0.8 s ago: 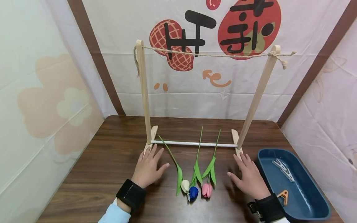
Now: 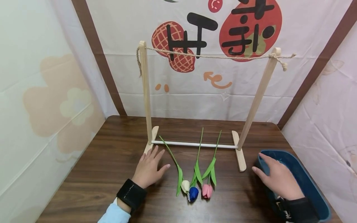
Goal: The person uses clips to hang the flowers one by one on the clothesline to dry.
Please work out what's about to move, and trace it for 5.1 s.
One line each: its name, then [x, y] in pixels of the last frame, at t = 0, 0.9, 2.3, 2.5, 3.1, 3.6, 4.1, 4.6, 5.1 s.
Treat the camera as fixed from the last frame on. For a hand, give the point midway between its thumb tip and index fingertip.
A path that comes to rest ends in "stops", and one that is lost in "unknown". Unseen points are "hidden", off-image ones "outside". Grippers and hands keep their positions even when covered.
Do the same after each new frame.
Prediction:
gray clothes clip: [279, 164] [279, 164] hidden hidden [274, 163] [275, 160] [280, 153] [280, 146] [274, 141]
right hand: [248, 161] [265, 159] [268, 165] [268, 166] [268, 166] [269, 163] [272, 157] [271, 149] [266, 143]

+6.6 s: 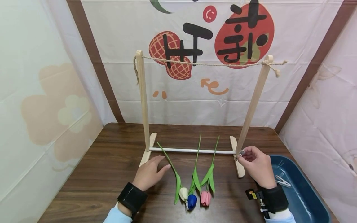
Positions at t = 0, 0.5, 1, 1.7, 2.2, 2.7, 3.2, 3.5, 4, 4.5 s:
white tulip: [176, 173] [176, 173] [176, 173] [176, 173] [176, 173] [176, 172] [173, 174] [172, 173] [174, 165] [175, 149]
gray clothes clip: [239, 155] [235, 158] [234, 156] [233, 157] [233, 158] [234, 157] [234, 159] stops
left hand: [160, 160] [162, 160] [163, 158] [164, 165] [165, 167] [164, 167] [162, 166] [163, 162] [164, 154] [166, 141]
right hand: [233, 155] [228, 157] [228, 156] [227, 156] [227, 157] [228, 157] [228, 159] stops

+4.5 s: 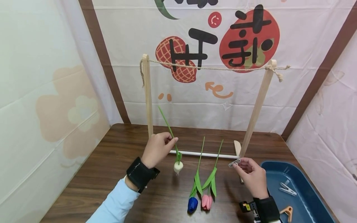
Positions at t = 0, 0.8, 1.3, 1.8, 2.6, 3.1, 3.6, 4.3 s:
white tulip: [177, 149] [173, 124] [170, 114] [168, 112] [165, 111] [165, 110] stops
gray clothes clip: [235, 163] [235, 163] [237, 162] [238, 161] [230, 139] [220, 118] [204, 92] [179, 57]
left hand: [169, 141] [167, 117] [164, 104] [162, 101] [160, 100] stops
right hand: [228, 162] [229, 162] [230, 162] [231, 160] [225, 141] [215, 120] [200, 93] [176, 55]

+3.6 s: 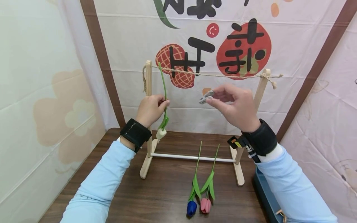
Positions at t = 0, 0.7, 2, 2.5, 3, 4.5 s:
gray clothes clip: [206, 97] [182, 65] [165, 62] [163, 66] stops
right hand: [202, 98] [180, 62] [163, 57] [160, 61] [160, 63] [162, 61]

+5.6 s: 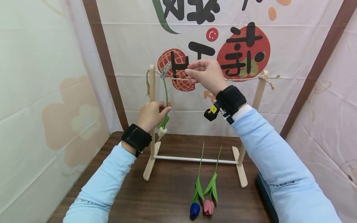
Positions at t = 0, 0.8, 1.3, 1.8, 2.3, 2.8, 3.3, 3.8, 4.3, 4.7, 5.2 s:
left hand: [161, 110] [163, 118] [162, 125] [167, 131] [172, 139] [174, 145] [177, 153] [180, 162] [179, 167] [179, 168] [181, 170]
right hand: [180, 70] [194, 93] [200, 105] [208, 116] [214, 125] [220, 133] [224, 143] [225, 153] [224, 160] [224, 163] [227, 164]

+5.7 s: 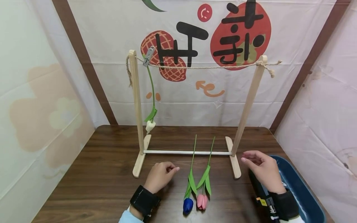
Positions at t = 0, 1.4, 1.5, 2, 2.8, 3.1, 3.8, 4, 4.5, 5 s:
left hand: [171, 169] [168, 176] stops
right hand: [235, 156] [264, 180] [264, 183] [265, 185] [266, 187] [265, 186] [268, 182] [269, 180] [264, 170] [250, 157]

